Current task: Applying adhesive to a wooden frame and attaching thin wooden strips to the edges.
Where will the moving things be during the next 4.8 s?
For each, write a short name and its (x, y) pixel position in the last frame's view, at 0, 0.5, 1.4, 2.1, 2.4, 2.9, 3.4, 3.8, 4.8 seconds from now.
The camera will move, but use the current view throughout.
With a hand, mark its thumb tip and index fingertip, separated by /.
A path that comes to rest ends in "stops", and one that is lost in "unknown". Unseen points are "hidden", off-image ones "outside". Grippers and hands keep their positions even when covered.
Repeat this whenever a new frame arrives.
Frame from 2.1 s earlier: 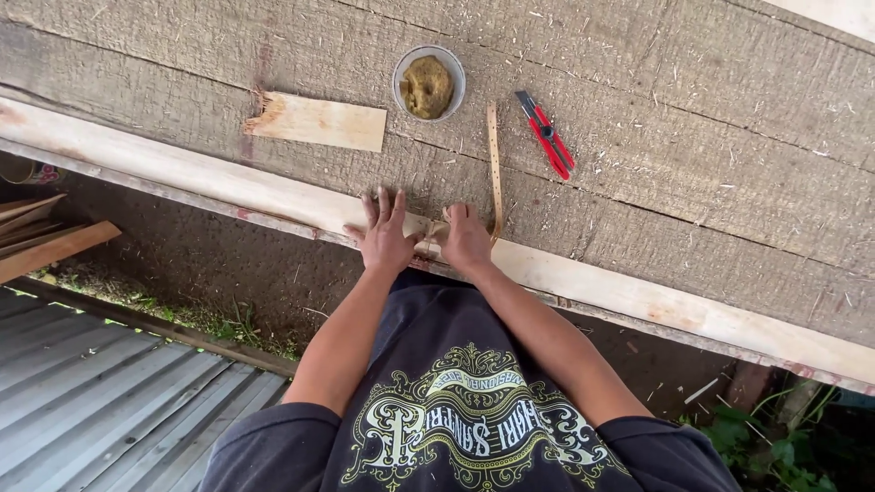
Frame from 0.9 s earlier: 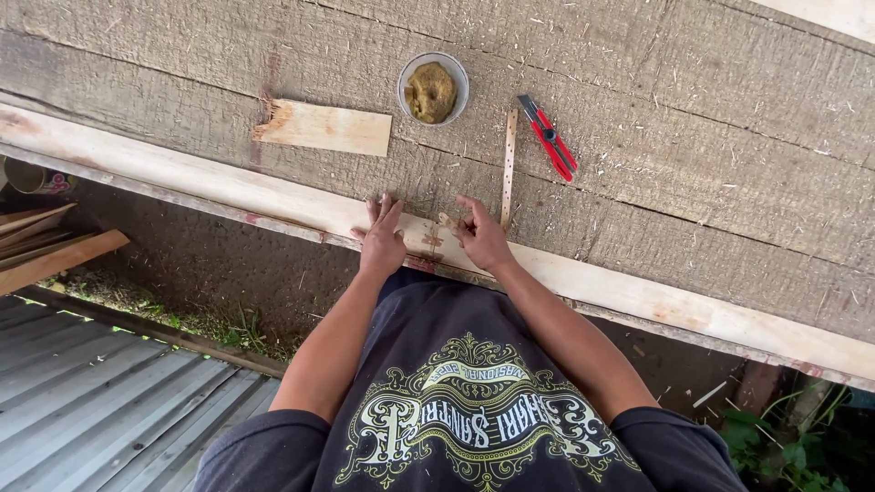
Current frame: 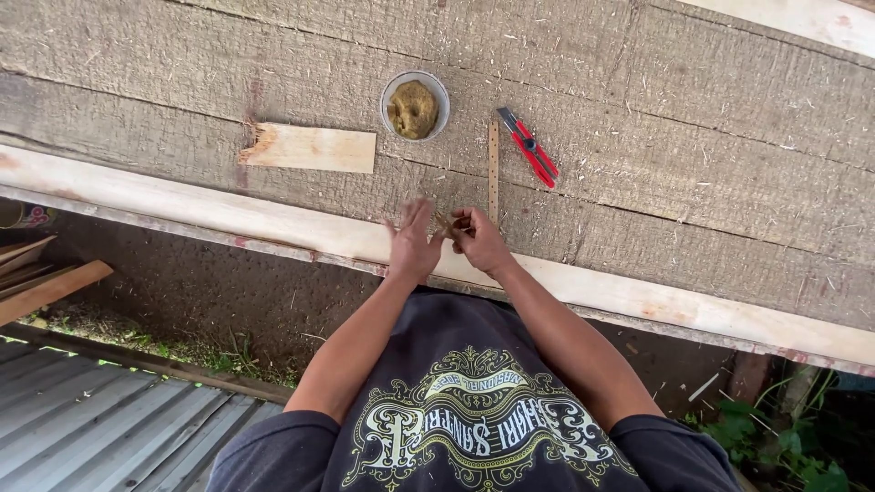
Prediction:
small bowl with yellow-brown lump: (414, 107) (414, 107) (376, 79) (99, 98) (33, 62) outside stops
long perforated brown tape strip: (494, 191) (491, 193) (428, 109) (154, 99) (84, 70) outside (5, 137) outside outside
left hand: (446, 235)/(434, 201) (412, 205)/(401, 195) (256, 170)/(248, 160) (34, 197)/(48, 192) outside outside outside outside outside
right hand: (449, 230)/(451, 216) (438, 225)/(442, 226) (400, 98)/(417, 103) (126, 104)/(146, 102) (56, 69)/(77, 67) outside outside/(18, 147) outside outside

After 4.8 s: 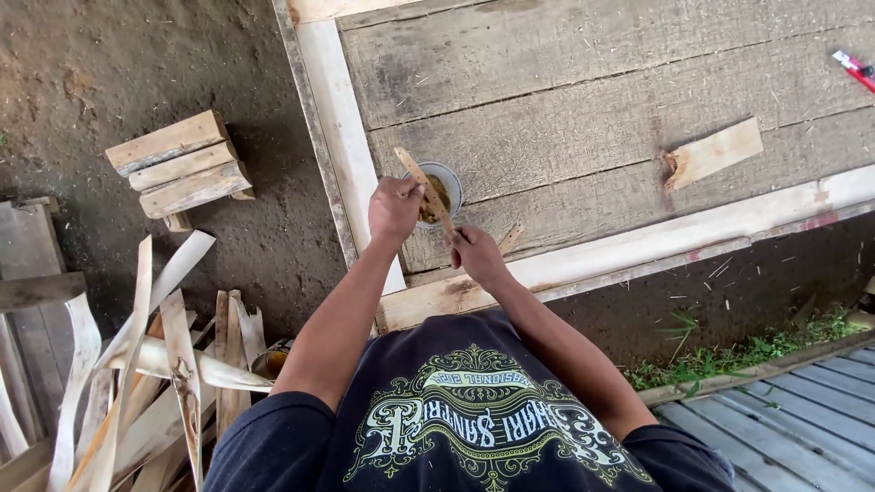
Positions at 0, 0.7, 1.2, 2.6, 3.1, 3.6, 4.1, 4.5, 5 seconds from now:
long perforated brown tape strip: (440, 210) (452, 207) (468, 228) (373, 79) (356, 66) (359, 73) (361, 69) (359, 68) (354, 64)
left hand: (423, 190)/(418, 181) (464, 224)/(449, 192) (462, 220)/(451, 196) (314, 21)/(311, 16) outside (305, 25)/(300, 15) (303, 24)/(324, 31) (299, 20)/(308, 22) (298, 8)/(301, 10)
right hand: (451, 232)/(444, 247) (464, 232)/(457, 243) (477, 248)/(473, 260) (405, 100)/(405, 118) (378, 95)/(379, 111) (377, 98)/(378, 111) (376, 91)/(375, 101) (378, 91)/(376, 103) (369, 84)/(365, 92)

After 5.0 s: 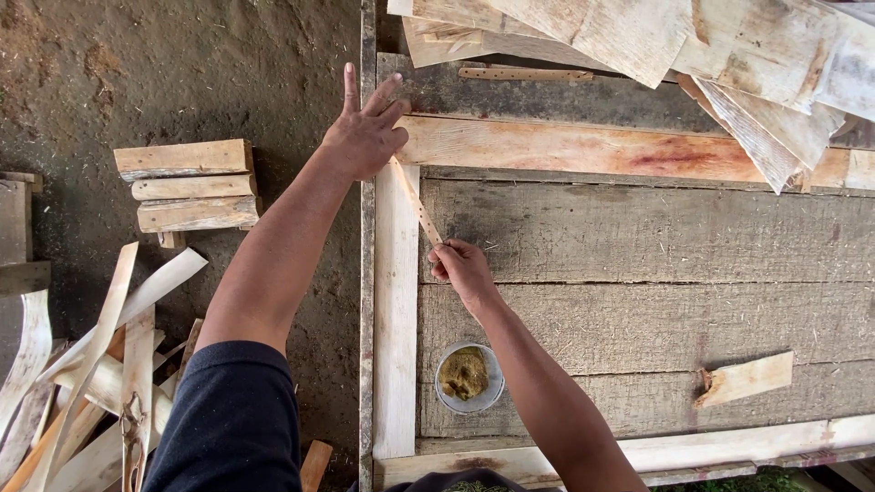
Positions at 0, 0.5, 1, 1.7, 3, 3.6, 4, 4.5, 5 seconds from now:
left hand: (384, 150)/(386, 150) (385, 154)/(399, 149) (372, 137)/(388, 149) (389, 165)/(401, 166) (371, 148)/(377, 152) (372, 151)/(381, 157) (373, 136)/(392, 125) (421, 199)/(397, 157) (426, 199)/(394, 153)

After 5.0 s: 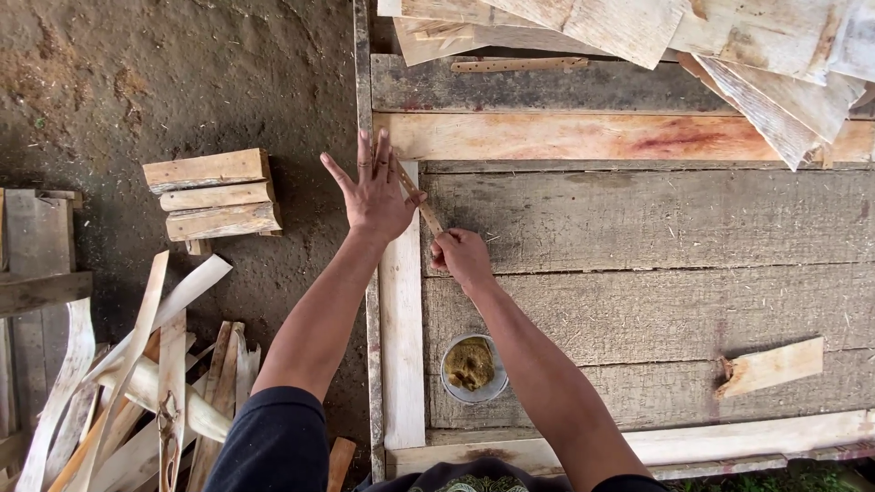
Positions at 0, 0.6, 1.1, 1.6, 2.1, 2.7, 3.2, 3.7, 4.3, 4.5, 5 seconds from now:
long perforated brown tape strip: (432, 221) (434, 222) (442, 210) (489, 226) (422, 205) (389, 209) stops
left hand: (425, 192)/(392, 149) (419, 209)/(396, 165) (421, 217)/(399, 163) (423, 218)/(406, 170) (375, 173)/(369, 152) (396, 177)/(391, 148) (399, 179)/(402, 151) (396, 182)/(401, 152) (397, 161)/(402, 149) (400, 154)/(401, 144) (396, 168)/(381, 121)
right hand: (435, 238)/(431, 250) (440, 237)/(434, 247) (458, 226)/(454, 238) (501, 249)/(495, 259) (422, 217)/(413, 220) (390, 225)/(382, 230) stops

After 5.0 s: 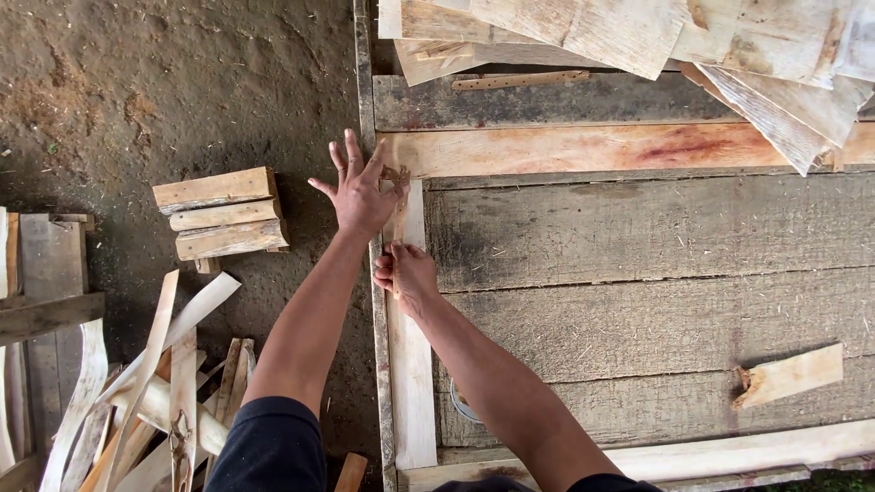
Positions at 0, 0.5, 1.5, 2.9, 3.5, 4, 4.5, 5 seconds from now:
long perforated brown tape strip: (399, 224) (411, 227) (456, 242) (506, 391) (510, 398) (523, 407) (538, 444) (449, 484)
left hand: (403, 186)/(387, 140) (413, 186)/(413, 117) (415, 169)/(373, 99) (450, 405)/(442, 385) (528, 451)/(510, 396) (521, 442)/(509, 396) (502, 440)/(482, 393) outside/(375, 478)
right hand: (394, 242)/(386, 248) (410, 239)/(404, 247) (457, 256)/(449, 263) (519, 409)/(527, 401) (512, 397)/(520, 392) (527, 408)/(528, 410) (558, 455)/(562, 463) (461, 481)/(469, 468)

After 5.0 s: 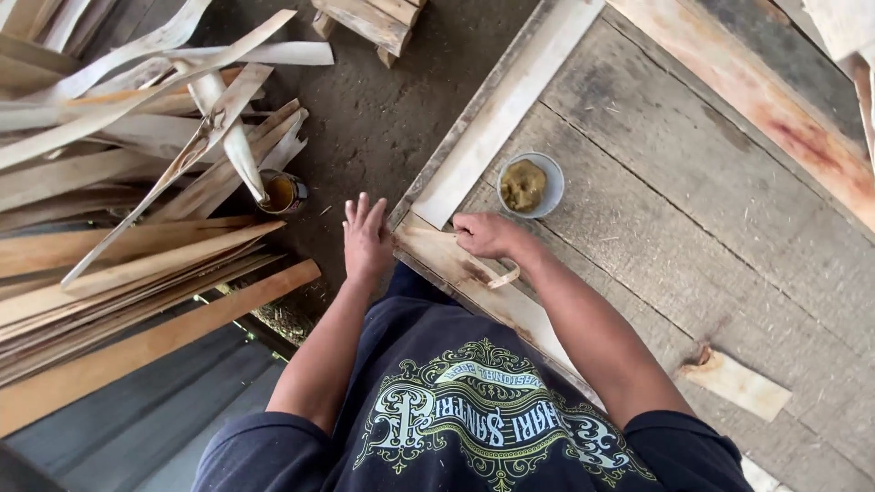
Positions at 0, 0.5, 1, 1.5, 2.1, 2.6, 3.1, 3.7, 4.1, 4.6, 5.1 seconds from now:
long perforated brown tape strip: (444, 235) (439, 218) (444, 214) (447, 213) (451, 216) (447, 232) (499, 239) (539, 203) (542, 203) (545, 209) (507, 235)
left hand: (387, 230)/(384, 202) (414, 253)/(411, 216) (441, 273)/(432, 219) (450, 267)/(432, 216) (459, 263)/(434, 213) (468, 269)/(433, 214) (462, 273)/(431, 223) (518, 233)/(520, 192) (534, 241)/(541, 196) (535, 239)/(542, 198) (487, 221)/(497, 174)
right hand: (457, 236)/(466, 238) (455, 222)/(465, 223) (455, 216)/(465, 218) (454, 218)/(466, 216) (459, 222)/(467, 217) (456, 239)/(462, 243) (497, 264)/(508, 265) (541, 211)/(554, 198) (540, 215)/(558, 212) (541, 215)/(558, 210) (519, 248)/(519, 248)

